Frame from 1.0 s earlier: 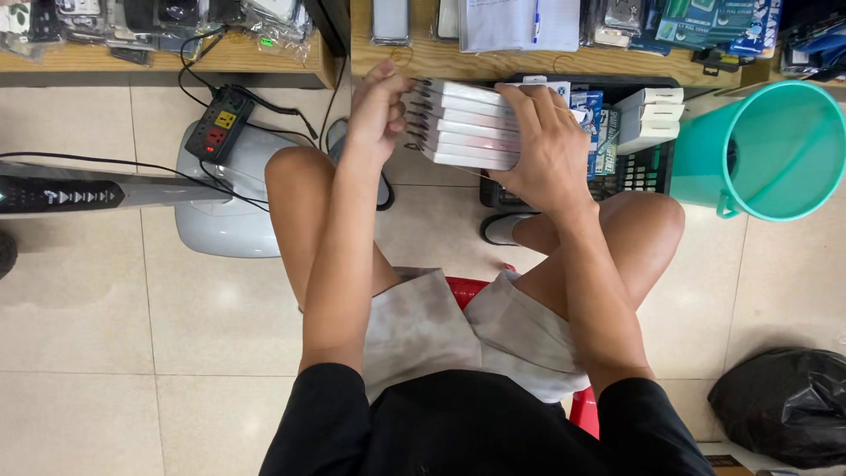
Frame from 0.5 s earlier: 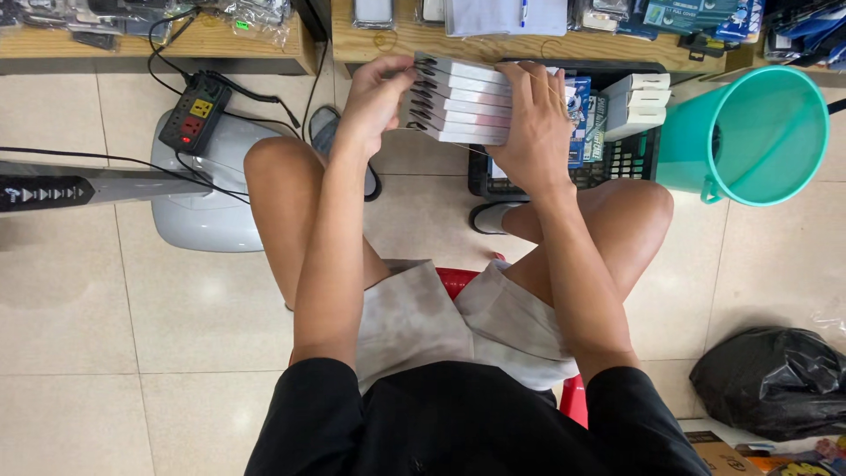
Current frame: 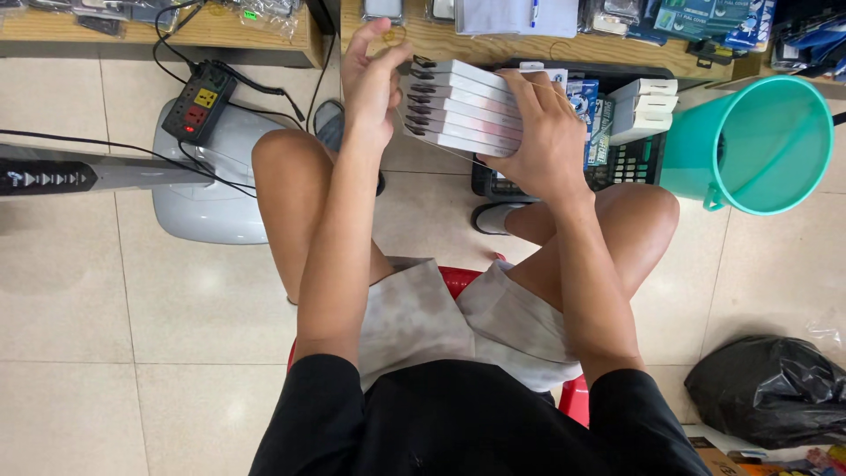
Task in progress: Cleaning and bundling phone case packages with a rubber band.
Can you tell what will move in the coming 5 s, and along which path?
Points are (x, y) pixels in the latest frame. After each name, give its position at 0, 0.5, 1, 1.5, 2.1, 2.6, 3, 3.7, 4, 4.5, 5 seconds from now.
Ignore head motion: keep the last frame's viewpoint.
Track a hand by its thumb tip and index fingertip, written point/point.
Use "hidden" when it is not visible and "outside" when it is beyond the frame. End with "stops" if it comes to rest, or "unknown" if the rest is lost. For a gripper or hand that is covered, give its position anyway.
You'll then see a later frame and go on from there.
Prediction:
stack of white phone case packages: (472, 108) (483, 96) (487, 102) (506, 85) (496, 72) (508, 84) (481, 58) (512, 85) (503, 100) (494, 105) (366, 64)
left hand: (410, 48)/(392, 25) (419, 58)/(406, 33) (422, 69)/(421, 40) (445, 92)/(454, 64) (467, 103)/(442, 52) (472, 109)/(457, 59) (450, 90)/(431, 38) (453, 130)/(433, 25) (443, 143)/(424, 25) (469, 110)/(432, 24) (282, 29)/(307, 15)
right hand: (479, 154)/(504, 79) (485, 149)/(530, 64) (503, 148)/(536, 70) (498, 150)/(554, 59) (545, 105)/(524, 133) (545, 116)/(547, 132) (594, 95)/(587, 105) (508, 145)/(583, 44) (500, 178)/(583, 55) (545, 140)/(567, 57) (433, 166)/(426, 118)

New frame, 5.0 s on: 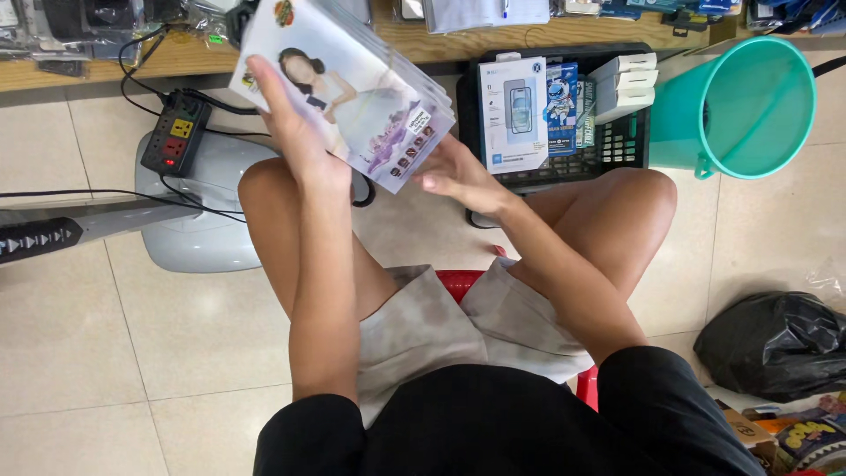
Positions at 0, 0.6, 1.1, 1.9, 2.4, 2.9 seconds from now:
stack of white phone case packages: (344, 93) (380, 112) (374, 118) (367, 108) stops
blue and white pen: (505, 8) (505, 8) (505, 8) outside (479, 22) (447, 53)
left hand: (253, 69)/(276, 45) (445, 99)/(442, 78) (517, 134)/(521, 122) (532, 132)/(536, 115) (544, 158)/(551, 136) (513, 141)/(510, 112)
right hand: (424, 182)/(410, 132) (409, 144)/(403, 162) (384, 156)/(384, 166) outside/(516, 1) (527, 3)/(532, 24) (457, 18)/(456, 34)

